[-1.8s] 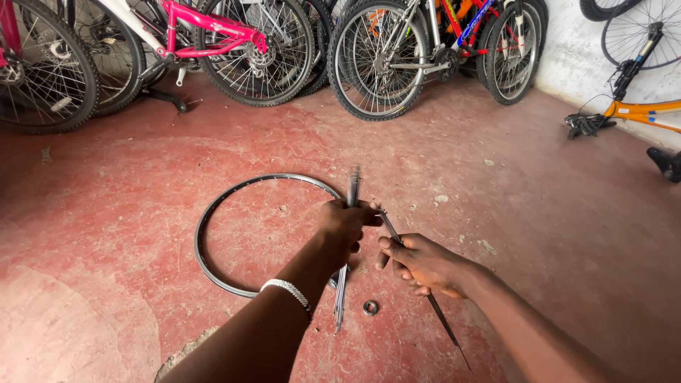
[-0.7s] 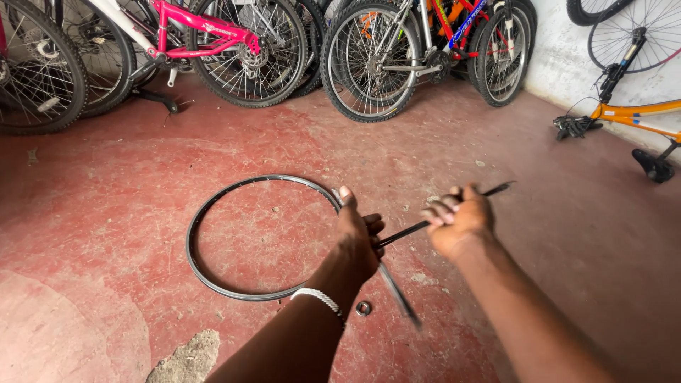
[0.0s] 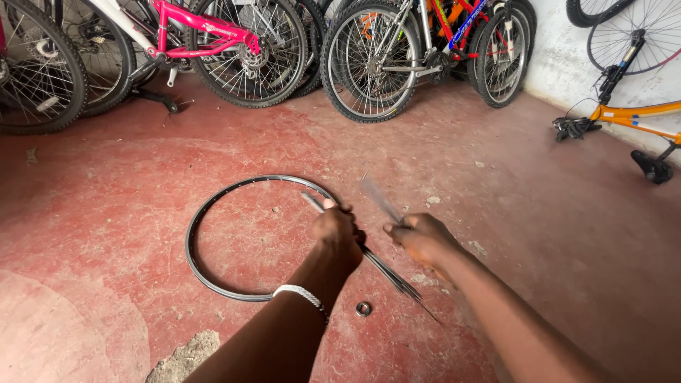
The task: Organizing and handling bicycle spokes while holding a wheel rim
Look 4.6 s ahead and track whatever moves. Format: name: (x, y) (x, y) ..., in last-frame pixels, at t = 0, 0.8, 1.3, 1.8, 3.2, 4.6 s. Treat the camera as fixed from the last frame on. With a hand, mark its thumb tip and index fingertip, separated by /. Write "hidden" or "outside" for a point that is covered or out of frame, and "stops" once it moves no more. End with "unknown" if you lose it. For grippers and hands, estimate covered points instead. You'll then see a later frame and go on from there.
bundle of metal spokes: (362, 247) (326, 234) (365, 247) (354, 259) (344, 268) (334, 251)
bundle of metal spokes: (404, 229) (466, 221) (415, 213) (412, 235) (403, 252) (402, 247)
left hand: (333, 207)/(347, 210) (292, 214)/(297, 218) (325, 210)/(343, 215) (367, 199)/(366, 212) (356, 222)/(355, 230) (338, 204)/(343, 198)
right hand: (394, 229)/(398, 243) (440, 205)/(441, 218) (395, 204)/(392, 207) (382, 231)/(388, 237) (390, 239)/(387, 252) (383, 236)/(387, 253)

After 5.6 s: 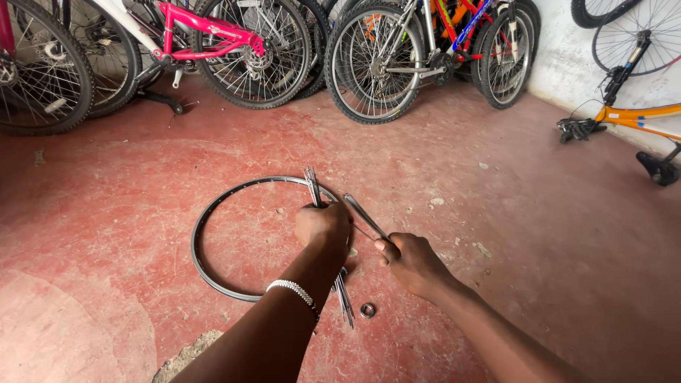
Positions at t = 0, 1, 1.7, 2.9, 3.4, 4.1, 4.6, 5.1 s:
bundle of metal spokes: (330, 248) (331, 269) (333, 254) (360, 252) (355, 262) (334, 262) stops
bundle of metal spokes: (388, 243) (417, 267) (405, 258) (403, 267) (404, 252) (424, 247) (412, 259) (404, 260)
left hand: (337, 209)/(337, 212) (338, 224)/(339, 235) (353, 207)/(344, 216) (342, 210)/(349, 216) (334, 227)/(351, 227) (318, 254)/(318, 247) (334, 219)/(338, 221) (339, 226)/(332, 227)
right hand: (384, 246)/(389, 267) (401, 260)/(407, 282) (390, 246)/(394, 271) (373, 263)/(380, 271) (382, 254)/(383, 264) (404, 240)/(404, 252) (393, 250)/(397, 262) (384, 254)/(386, 266)

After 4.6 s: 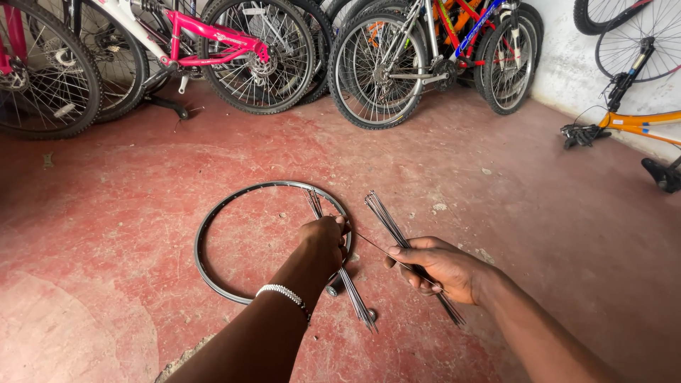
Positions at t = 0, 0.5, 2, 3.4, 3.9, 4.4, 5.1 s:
bundle of metal spokes: (340, 262) (338, 265) (326, 240) (324, 245) (331, 237) stops
left hand: (336, 220)/(340, 222) (341, 227)/(333, 228) (305, 218)/(311, 211) (315, 210)/(324, 207) (322, 202)/(328, 197) (331, 201)/(338, 196) (319, 204)/(327, 197)
right hand: (394, 251)/(399, 263) (385, 255)/(388, 267) (391, 260)/(395, 270) (398, 251)/(398, 267) (389, 255)/(392, 275) (389, 260)/(395, 280) (388, 250)/(391, 264)

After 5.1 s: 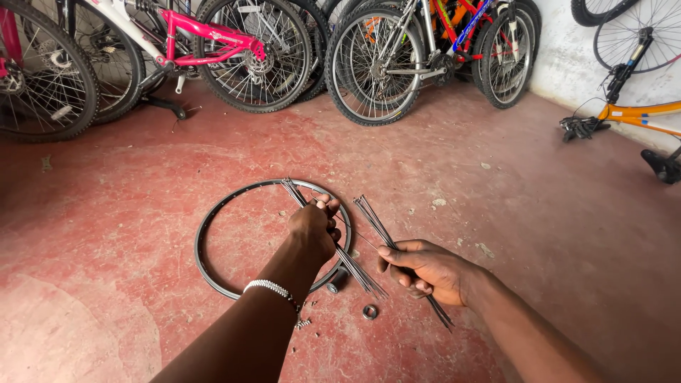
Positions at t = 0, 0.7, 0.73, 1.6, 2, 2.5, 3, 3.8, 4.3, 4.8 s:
bundle of metal spokes: (332, 239) (329, 237) (329, 237) (329, 229) (332, 238) (341, 249) (349, 249) (332, 258) (332, 278) (321, 268)
bundle of metal spokes: (403, 263) (405, 265) (405, 265) (409, 268) (415, 267) (403, 264) (401, 264) (402, 257) (430, 256) (420, 254)
left hand: (316, 205)/(324, 198) (311, 202)/(321, 200) (312, 202)/(323, 199) (312, 196)/(324, 195) (315, 202)/(327, 202) (349, 208)/(357, 213) (330, 214)/(344, 219) (339, 210)/(333, 230) (315, 260)/(325, 258) (319, 217)/(323, 234)
right hand: (385, 251)/(387, 264) (382, 259)/(388, 278) (383, 260)/(389, 278) (387, 257)/(392, 281) (396, 250)/(395, 274) (384, 238)/(383, 259) (368, 269)/(376, 271) (375, 257)/(381, 269) (402, 249)/(406, 260) (392, 256)/(396, 260)

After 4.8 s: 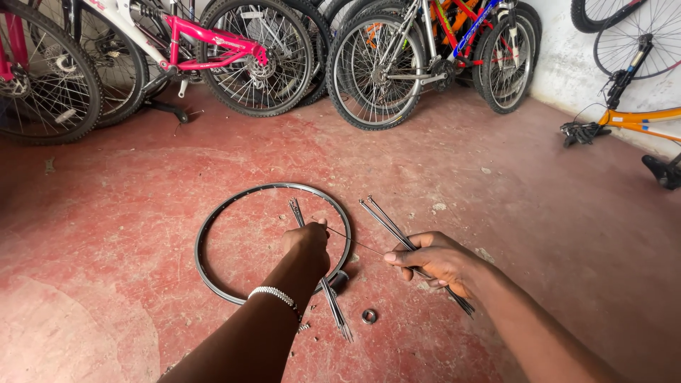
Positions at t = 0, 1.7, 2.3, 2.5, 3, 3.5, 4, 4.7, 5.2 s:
bundle of metal spokes: (319, 270) (322, 272) (333, 283) (333, 283) (358, 263) (341, 243) (343, 249) (338, 240) (337, 236)
bundle of metal spokes: (418, 256) (423, 272) (406, 280) (401, 279) (393, 271) (386, 252) (387, 254) (381, 245) (382, 240)
left hand: (318, 220)/(321, 237) (328, 228)/(324, 228) (350, 237)/(357, 242) (351, 235)/(359, 240) (348, 216)/(366, 221) (311, 204)/(333, 206) (301, 204)/(319, 210) (296, 201)/(310, 208) (295, 197)/(313, 204)
right hand: (389, 259)/(394, 263) (401, 258)/(404, 278) (381, 258)/(386, 284) (375, 256)/(380, 286) (371, 245)/(377, 278) (384, 244)/(391, 269) (393, 236)/(388, 260) (387, 234)/(386, 250) (412, 210)/(393, 241)

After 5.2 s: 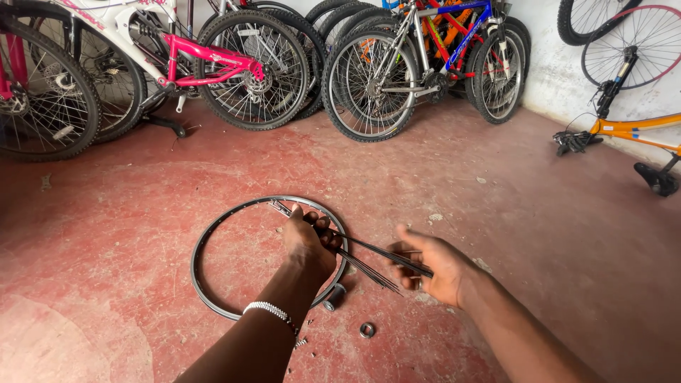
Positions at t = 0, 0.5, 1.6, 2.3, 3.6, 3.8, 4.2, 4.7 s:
bundle of metal spokes: (334, 247) (341, 254) (349, 297) (356, 299) (343, 284) (339, 283) (339, 281) (337, 266)
bundle of metal spokes: (379, 251) (381, 261) (423, 234) (420, 236) (403, 250) (391, 258) (383, 259) (378, 258)
left hand: (292, 208)/(309, 216) (296, 207)/(322, 216) (391, 255)/(396, 277) (381, 254)/(387, 270) (377, 248)/(375, 251) (371, 244)/(370, 252) (367, 241)/(366, 247) (340, 217)/(357, 225)
right hand: (407, 220)/(390, 251) (374, 263)/(382, 279) (400, 235)/(408, 245) (401, 232)/(403, 242) (390, 247)/(387, 271) (380, 254)/(379, 282) (373, 251)/(378, 277) (375, 239)/(384, 280)

